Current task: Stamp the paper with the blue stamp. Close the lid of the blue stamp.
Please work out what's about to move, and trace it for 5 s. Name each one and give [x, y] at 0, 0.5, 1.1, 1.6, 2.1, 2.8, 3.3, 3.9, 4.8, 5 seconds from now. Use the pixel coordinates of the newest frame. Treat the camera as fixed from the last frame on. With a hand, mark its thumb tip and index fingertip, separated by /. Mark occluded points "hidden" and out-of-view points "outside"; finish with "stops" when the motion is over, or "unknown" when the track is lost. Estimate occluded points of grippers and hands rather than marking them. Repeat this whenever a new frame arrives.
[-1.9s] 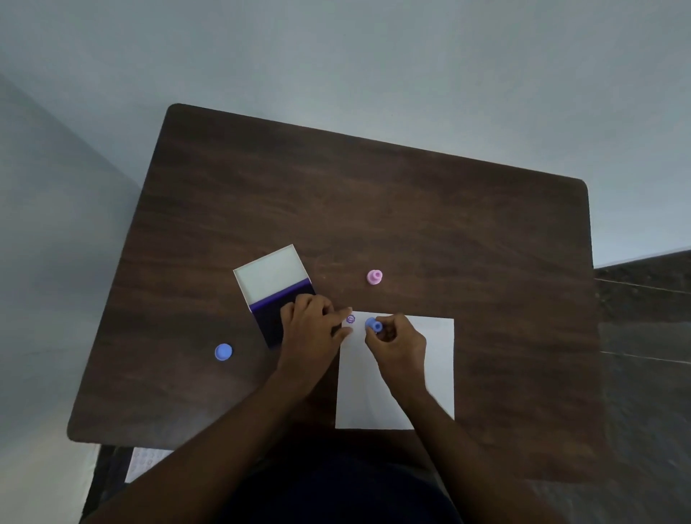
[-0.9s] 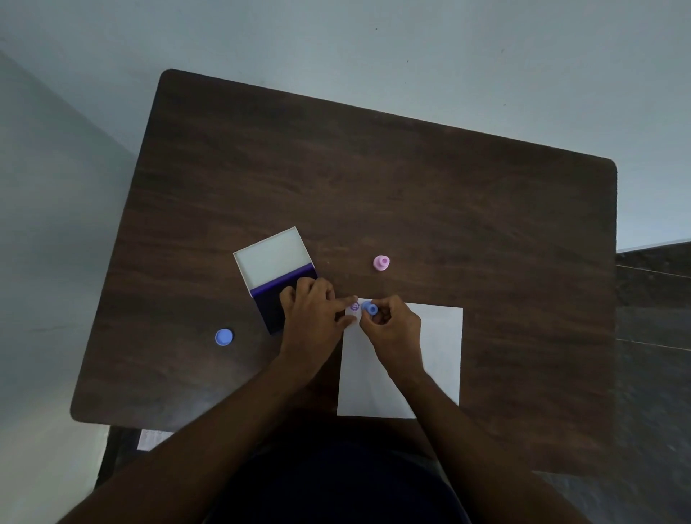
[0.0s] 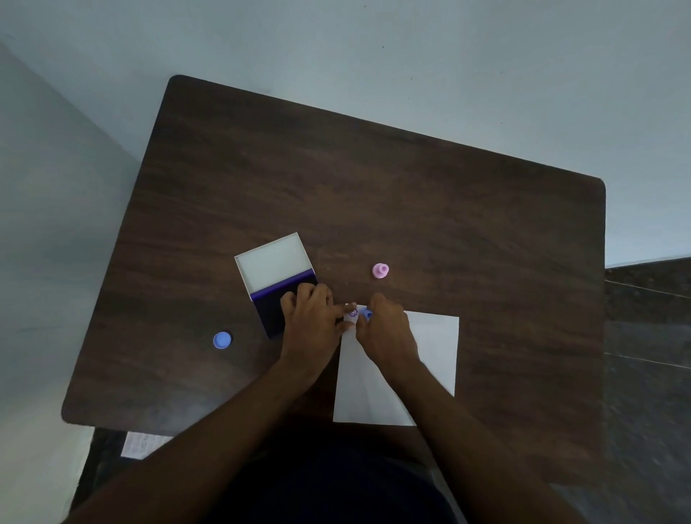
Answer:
blue stamp: [366, 314] [362, 312] [361, 311] [376, 321] [383, 345] [323, 331] [275, 330] [272, 334] [256, 341] [257, 337]
round blue stamp lid: [221, 339] [221, 339] [221, 339] [221, 339] [221, 339] [221, 339] [221, 339] [221, 338] [237, 343] [237, 344]
left hand: [348, 320]/[328, 304] [349, 320]/[329, 308] [346, 322]/[330, 308] [344, 332]/[331, 311] [356, 317]/[346, 293] [288, 337]/[288, 320] [217, 347]/[202, 329] [223, 344]/[214, 328] [236, 353]/[231, 332] [243, 355]/[235, 334]
right hand: [353, 315]/[366, 314] [350, 314]/[363, 310] [350, 314]/[362, 311] [365, 322]/[376, 322] [376, 341]/[383, 343] [319, 332]/[326, 324] [272, 334]/[274, 324] [270, 336]/[270, 328] [261, 342]/[253, 339] [262, 338]/[256, 335]

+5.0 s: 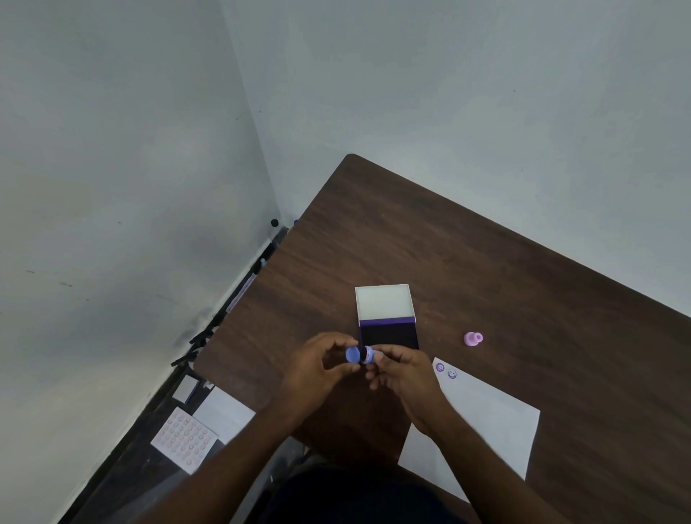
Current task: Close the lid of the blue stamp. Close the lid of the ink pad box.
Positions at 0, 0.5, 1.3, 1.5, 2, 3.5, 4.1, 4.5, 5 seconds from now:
blue stamp: [369, 354] [367, 357] [378, 355] [386, 351] [431, 345] [463, 339] stops
round blue stamp lid: [352, 354] [358, 357] [367, 353] [376, 350] [421, 345] [461, 339] [461, 337] hidden hidden
left hand: [356, 364]/[355, 345] [356, 367]/[358, 351] [368, 362]/[369, 345] [376, 361]/[377, 342] [423, 355]/[417, 338] [444, 335]/[439, 323] [414, 311]/[415, 302] [372, 306]/[369, 289] [356, 301]/[346, 295]
right hand: [374, 356]/[367, 353] [370, 356]/[363, 353] [379, 358]/[375, 351] [385, 354]/[383, 349] [434, 344]/[434, 341] [462, 333]/[468, 337] [454, 330]/[461, 312] [415, 314]/[415, 302] [410, 305]/[407, 296]

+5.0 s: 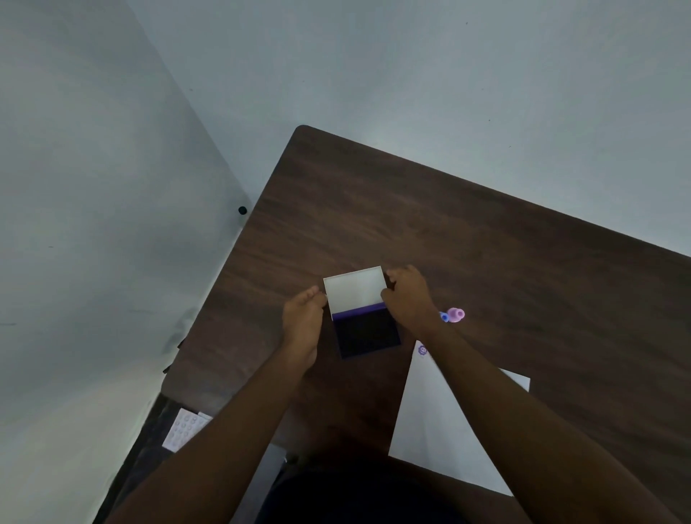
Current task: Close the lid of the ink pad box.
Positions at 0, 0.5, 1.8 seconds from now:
ink pad box with white hinged lid: [360, 310] [360, 309] [371, 345]
left hand: [324, 296]/[315, 289] [329, 292]/[331, 287] [313, 336]/[329, 335]
right hand: [385, 290]/[382, 279] [387, 290]/[378, 279] [425, 337]/[407, 335]

